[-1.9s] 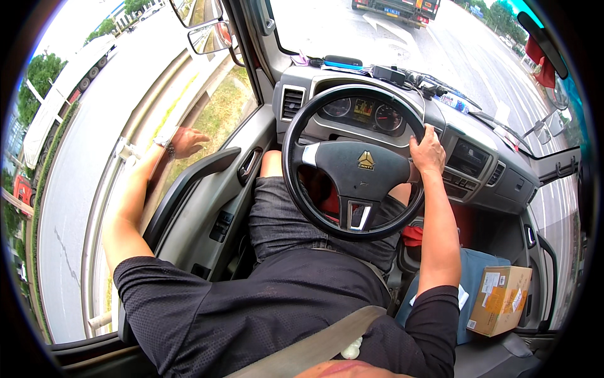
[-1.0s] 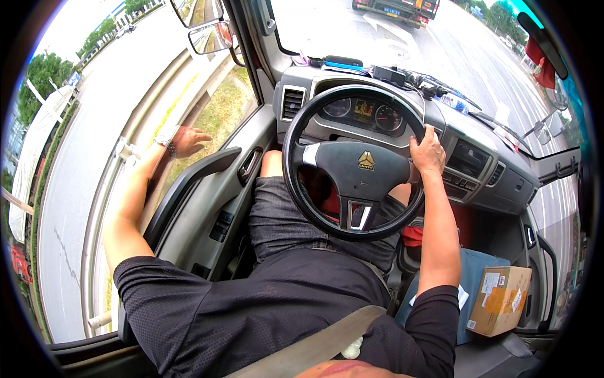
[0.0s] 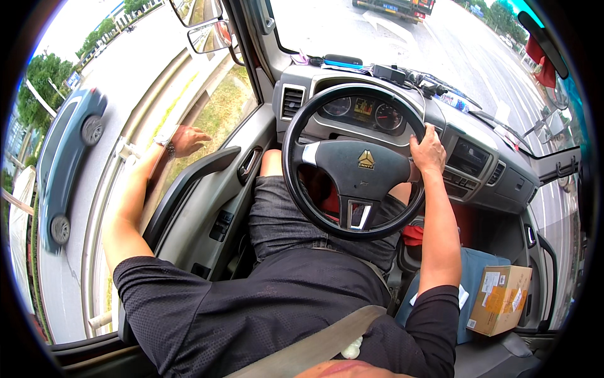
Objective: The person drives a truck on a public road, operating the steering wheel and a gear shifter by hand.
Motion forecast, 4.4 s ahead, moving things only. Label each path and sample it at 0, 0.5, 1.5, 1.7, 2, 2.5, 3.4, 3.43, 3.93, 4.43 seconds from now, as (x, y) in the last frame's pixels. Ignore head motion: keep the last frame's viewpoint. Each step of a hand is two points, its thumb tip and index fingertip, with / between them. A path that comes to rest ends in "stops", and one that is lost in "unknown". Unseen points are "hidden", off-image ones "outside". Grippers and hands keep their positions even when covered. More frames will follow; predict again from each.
gear shifter with red ribbon: (413, 237) (429, 230) (425, 246) (426, 244) (429, 233) (409, 248) stops
right hand: (415, 136)/(428, 126) (433, 180)/(442, 181) (432, 255)/(435, 254) (429, 244)/(438, 244) (435, 180)/(434, 182) (416, 146)/(425, 148) (420, 155)/(427, 157) (420, 155)/(427, 157) (421, 159)/(428, 161) (420, 161)/(428, 162)

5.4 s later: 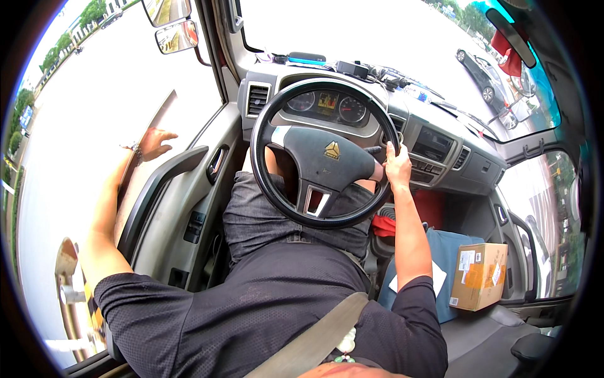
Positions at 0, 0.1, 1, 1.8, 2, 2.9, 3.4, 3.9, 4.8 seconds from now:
left hand: (168, 148)/(175, 135) (168, 150)/(175, 137) (167, 150)/(172, 138) (162, 139)/(167, 127) (159, 139)/(163, 128) (149, 106)/(151, 99) (195, 86)/(197, 78) (283, 100)/(275, 99) (249, 138)/(241, 139)
right hand: (390, 144)/(395, 147) (388, 146)/(394, 149) (388, 132)/(394, 135) (290, 75)/(306, 80) (235, 138)/(248, 125) (263, 241)/(250, 221) (373, 154)/(379, 135) (380, 119)/(386, 109) (413, 206)/(415, 208)

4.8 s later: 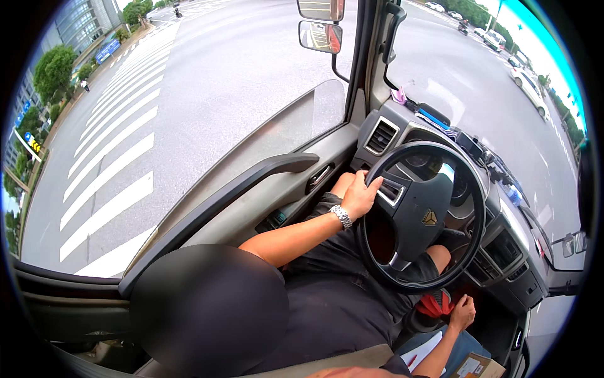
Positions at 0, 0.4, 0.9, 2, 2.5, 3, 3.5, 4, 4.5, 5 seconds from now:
black steering wheel: (420, 217) (418, 215) (425, 211) (438, 220) (441, 223) (433, 225) (438, 224) (439, 220) (435, 215) (437, 221)
gear shifter with red ribbon: (447, 304) (446, 302) (455, 290) (477, 295) (486, 300) (472, 301) (470, 298) (471, 294) (468, 288) (473, 292)
left hand: (379, 179)/(368, 173) (372, 201)/(362, 197) (377, 198)/(371, 192) (399, 186)/(393, 183) (424, 163)/(414, 156) (404, 181)/(397, 164) (403, 194)/(395, 168) (394, 201)/(387, 180) (387, 198)/(386, 193) (393, 207)/(388, 194)
right hand: (467, 295)/(466, 298) (467, 292)/(466, 295) (469, 286)/(468, 289) (476, 283)/(476, 288) (483, 279)/(482, 286) (478, 280)/(476, 287) (477, 280)/(476, 287) (479, 278)/(478, 284) stops

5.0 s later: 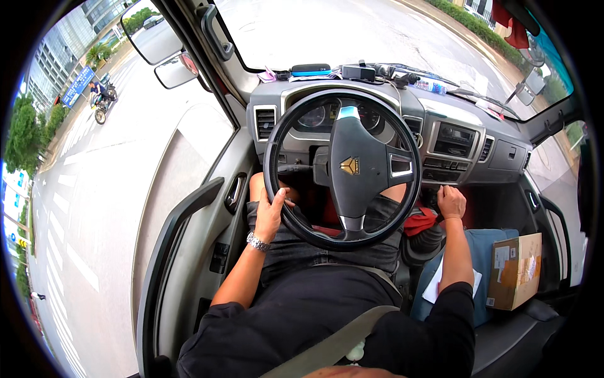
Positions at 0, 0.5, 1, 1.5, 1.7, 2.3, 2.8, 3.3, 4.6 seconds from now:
gear shifter with red ribbon: (433, 215) (428, 222) (419, 236) (418, 232) (418, 232) (418, 232) (431, 219) (437, 221) (427, 218)
left hand: (282, 187)/(275, 176) (273, 180)/(271, 179) (264, 158)/(257, 153) (276, 121)/(269, 117) (270, 135)/(267, 130) (277, 156)/(273, 155) (277, 153)/(276, 153) (277, 163)/(278, 162) (274, 163)/(269, 159)
right hand: (441, 185)/(444, 192) (439, 189)/(442, 196) (435, 193)/(439, 198) (402, 135)/(405, 131) (405, 141)/(405, 140) (432, 167)/(436, 168) (433, 207)/(437, 215) (436, 213)/(441, 218) (443, 207)/(443, 209)

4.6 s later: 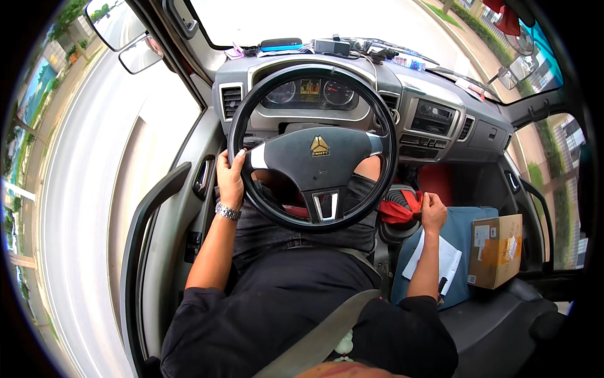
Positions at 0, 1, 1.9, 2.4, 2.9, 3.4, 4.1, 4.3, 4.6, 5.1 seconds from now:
gear shifter with red ribbon: (413, 210) (414, 207) (400, 183) (420, 173) (425, 187) (435, 222) (447, 207) (446, 209) (433, 221) (415, 226)
left hand: (241, 151)/(236, 147) (247, 134)/(238, 126) (305, 108)/(300, 102) (325, 86)/(307, 86) (313, 102)/(298, 98) (291, 77)/(287, 62) (267, 103)/(252, 104) (261, 109)/(248, 111) (268, 102)/(253, 99) (268, 96)/(252, 87)
right hand: (426, 194)/(427, 195) (435, 192)/(434, 194) (426, 181)/(427, 184) (434, 177)/(433, 179) (438, 184)/(438, 187) (443, 197)/(442, 199) (442, 191)/(441, 194) (442, 192)/(442, 195) (443, 196)/(443, 198) (437, 196)/(437, 198)

